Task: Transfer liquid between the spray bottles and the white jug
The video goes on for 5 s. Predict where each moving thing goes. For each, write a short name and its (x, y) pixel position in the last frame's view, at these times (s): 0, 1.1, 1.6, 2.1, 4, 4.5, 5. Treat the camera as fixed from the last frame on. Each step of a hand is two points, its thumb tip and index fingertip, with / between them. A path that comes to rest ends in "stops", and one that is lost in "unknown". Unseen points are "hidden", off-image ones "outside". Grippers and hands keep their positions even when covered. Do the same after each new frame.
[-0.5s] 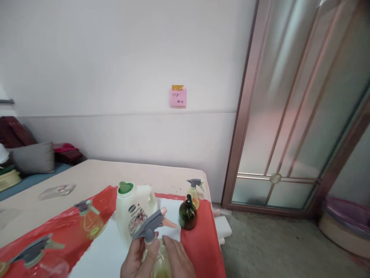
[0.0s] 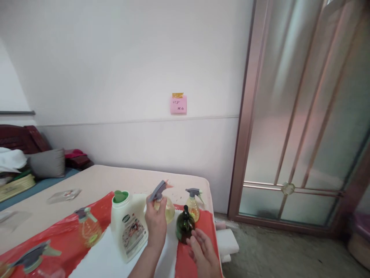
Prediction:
yellow spray bottle with grey and pink trigger: (165, 207) (174, 206) stops
clear pink bottle: (46, 271) (46, 271) outside hidden outside outside outside
grey spray head with green trigger: (34, 256) (34, 256) (34, 259) hidden hidden (80, 260) (65, 273)
left hand: (165, 198)/(160, 195) (108, 240)/(108, 236) (38, 258)/(24, 263) unknown

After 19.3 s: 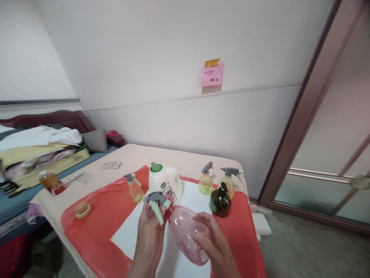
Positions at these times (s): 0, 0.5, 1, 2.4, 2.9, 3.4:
clear pink bottle: (188, 233) (187, 243) (189, 242) (183, 238) (186, 240) (191, 239)
grey spray head with green trigger: (157, 202) (153, 201) (154, 198) (143, 199) (140, 204) hidden
left hand: (165, 204)/(161, 197) (161, 203)/(160, 196) (162, 200)/(167, 199) (154, 202)/(163, 199) (157, 205)/(158, 205) unknown
right hand: (198, 230)/(198, 219) (198, 223)/(187, 230) (204, 218)/(183, 231) (193, 236)/(180, 226) (205, 226)/(170, 236) (203, 225)/(182, 225)

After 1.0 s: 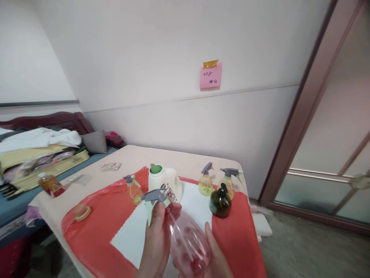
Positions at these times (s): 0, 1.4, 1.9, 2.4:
grey spray head with green trigger: (154, 199) (143, 201) (141, 206) hidden
left hand: (162, 202)/(167, 200) (153, 204)/(162, 201) (156, 207)/(158, 206) unknown
right hand: (204, 219)/(183, 233) (193, 238)/(180, 228) (205, 227)/(170, 238) (203, 227)/(182, 226)

